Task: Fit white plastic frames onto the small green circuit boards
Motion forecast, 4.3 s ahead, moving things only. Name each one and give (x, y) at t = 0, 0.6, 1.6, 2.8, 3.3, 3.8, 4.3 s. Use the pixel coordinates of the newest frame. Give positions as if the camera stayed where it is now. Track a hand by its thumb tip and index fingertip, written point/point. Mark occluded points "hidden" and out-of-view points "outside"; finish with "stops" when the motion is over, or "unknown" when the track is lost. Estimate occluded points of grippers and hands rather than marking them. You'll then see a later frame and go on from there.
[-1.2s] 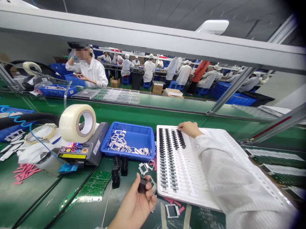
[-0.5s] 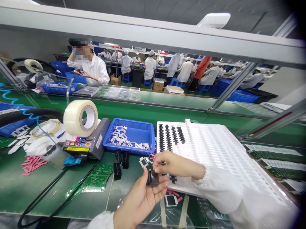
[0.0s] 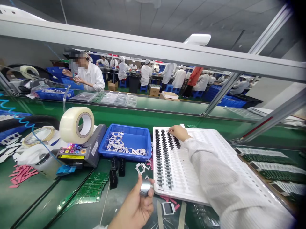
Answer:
stack of small black screen panels: (145, 185) (140, 187) (144, 188) (131, 190) (126, 203) (126, 216) (122, 216)
right hand: (168, 131)/(169, 129) (167, 129)/(167, 127) (167, 132)/(168, 130) (131, 194)/(126, 169) (134, 207)/(118, 180) (133, 227)/(117, 204) (132, 226)/(124, 206)

